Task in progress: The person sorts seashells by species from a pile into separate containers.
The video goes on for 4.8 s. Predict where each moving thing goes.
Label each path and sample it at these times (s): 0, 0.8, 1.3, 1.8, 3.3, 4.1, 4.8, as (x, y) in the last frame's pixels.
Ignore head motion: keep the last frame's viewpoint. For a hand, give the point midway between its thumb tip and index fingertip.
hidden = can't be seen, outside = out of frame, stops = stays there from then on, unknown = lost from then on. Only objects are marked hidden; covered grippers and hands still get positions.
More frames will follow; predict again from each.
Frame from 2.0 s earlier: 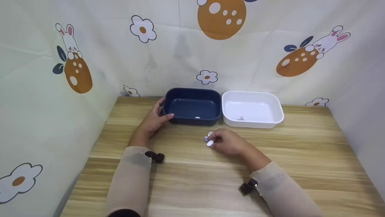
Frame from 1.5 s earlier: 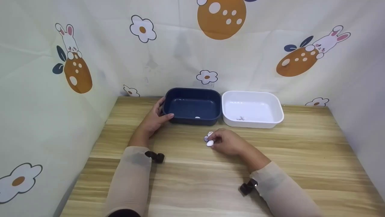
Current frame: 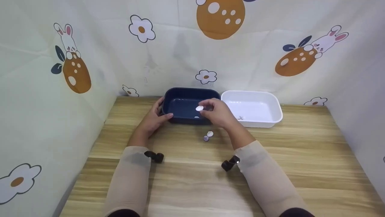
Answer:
white seashell: (199, 108) (196, 117) stops
white seashell: (210, 134) (210, 134) (210, 134) (210, 134) (210, 134) (210, 132) (208, 123)
right hand: (198, 111) (200, 117) (205, 127) (208, 130) (208, 138) (208, 135) (207, 126)

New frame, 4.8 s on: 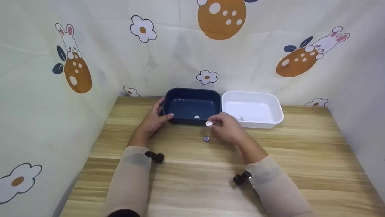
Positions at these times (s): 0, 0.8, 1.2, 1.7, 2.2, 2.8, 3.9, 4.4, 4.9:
white seashell: (209, 124) (208, 114) (207, 117) stops
small purple-grey seashell: (206, 139) (206, 139) (206, 139) (206, 139) (206, 139) (206, 139) (209, 133) (225, 120) (250, 109)
right hand: (207, 126) (206, 117) (207, 115) (204, 124) (205, 134) (202, 141) (206, 137) (223, 123) (246, 111)

